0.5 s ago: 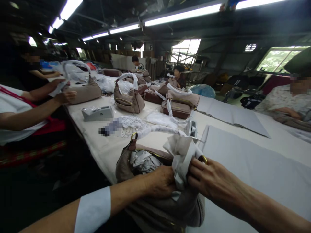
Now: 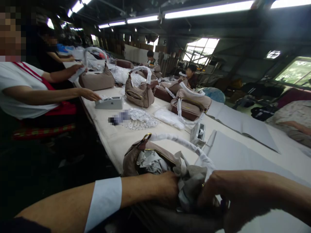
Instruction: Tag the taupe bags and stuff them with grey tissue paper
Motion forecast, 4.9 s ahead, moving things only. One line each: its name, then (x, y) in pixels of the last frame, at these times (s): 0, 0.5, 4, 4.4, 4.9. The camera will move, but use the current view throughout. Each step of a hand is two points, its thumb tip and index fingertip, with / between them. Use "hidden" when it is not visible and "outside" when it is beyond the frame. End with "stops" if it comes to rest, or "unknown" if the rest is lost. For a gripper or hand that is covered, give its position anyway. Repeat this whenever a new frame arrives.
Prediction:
taupe handbag with white-wrapped handle: (163, 194) (162, 191) (177, 184) (181, 183) (185, 188)
crumpled grey tissue paper: (177, 173) (176, 166) (183, 170) (193, 175) (195, 176)
left hand: (184, 206)/(190, 204) (176, 185)/(174, 184) (152, 162)/(150, 160) (177, 179)/(175, 176) (204, 200)/(192, 184)

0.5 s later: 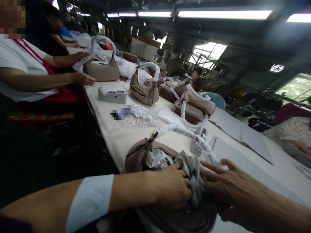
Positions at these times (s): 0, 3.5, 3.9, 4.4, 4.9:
taupe handbag with white-wrapped handle: (168, 194) (181, 187) (185, 187) (190, 193) (183, 189)
crumpled grey tissue paper: (182, 170) (187, 174) (197, 180) (200, 182) (180, 173)
left hand: (182, 190)/(180, 188) (157, 163)/(155, 160) (181, 182)/(179, 179) (210, 207)/(197, 189) (236, 218)/(230, 215)

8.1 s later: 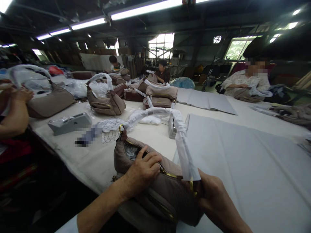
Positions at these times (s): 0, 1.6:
taupe handbag with white-wrapped handle: (155, 184) (156, 162)
left hand: (159, 168)/(159, 170) (81, 191)/(83, 194)
right hand: (195, 188)/(194, 190) (179, 209)/(169, 199)

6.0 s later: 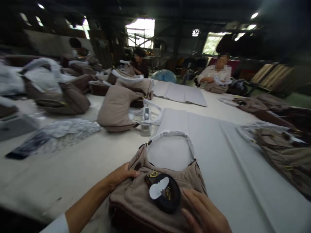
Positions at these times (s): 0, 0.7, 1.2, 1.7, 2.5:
taupe handbag with yellow sticker: (155, 197) (92, 202) (69, 198) (55, 192) (55, 192)
coiled dark strap with white tag: (164, 192) (114, 159) (99, 151) stops
left hand: (140, 176)/(146, 165) (91, 185)/(100, 177) (72, 187)/(81, 180) (97, 164)/(102, 154) outside/(205, 222)

